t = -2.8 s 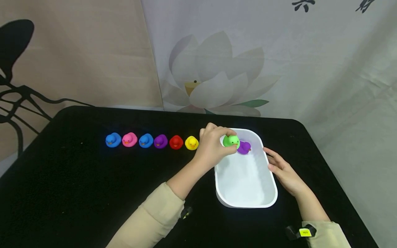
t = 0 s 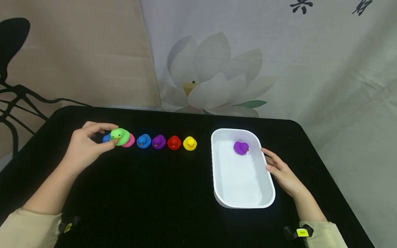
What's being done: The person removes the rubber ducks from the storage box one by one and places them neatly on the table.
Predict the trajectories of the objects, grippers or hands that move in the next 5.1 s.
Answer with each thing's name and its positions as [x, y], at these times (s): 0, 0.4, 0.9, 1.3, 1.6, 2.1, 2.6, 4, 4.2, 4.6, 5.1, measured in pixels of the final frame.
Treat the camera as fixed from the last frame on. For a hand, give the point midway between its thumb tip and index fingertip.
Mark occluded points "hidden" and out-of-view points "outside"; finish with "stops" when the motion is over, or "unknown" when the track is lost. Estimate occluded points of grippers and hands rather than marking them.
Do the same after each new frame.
green rubber duck: [120, 136] [106, 133] [97, 133] [92, 135] [91, 136] [92, 138] stops
left hand: [114, 134] [100, 131] [91, 131] [87, 132] [87, 132] [87, 134] [90, 136] [96, 125] [104, 124] [132, 125] [175, 141]

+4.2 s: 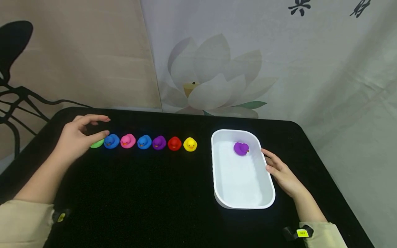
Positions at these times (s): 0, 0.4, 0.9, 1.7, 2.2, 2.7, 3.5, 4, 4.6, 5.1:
left hand: [105, 125] [133, 126] [175, 141] [225, 154] [242, 152] [245, 146] [243, 145] [243, 148] [244, 150] [246, 146]

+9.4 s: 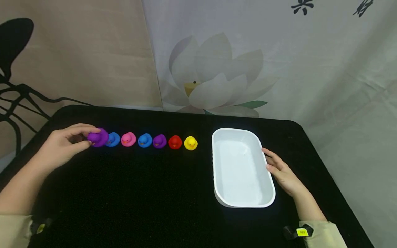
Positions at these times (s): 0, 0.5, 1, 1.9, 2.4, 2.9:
purple rubber duck: [98, 138] [81, 135] [75, 134] [77, 136] stops
left hand: [92, 136] [75, 131] [70, 129] [73, 129] stops

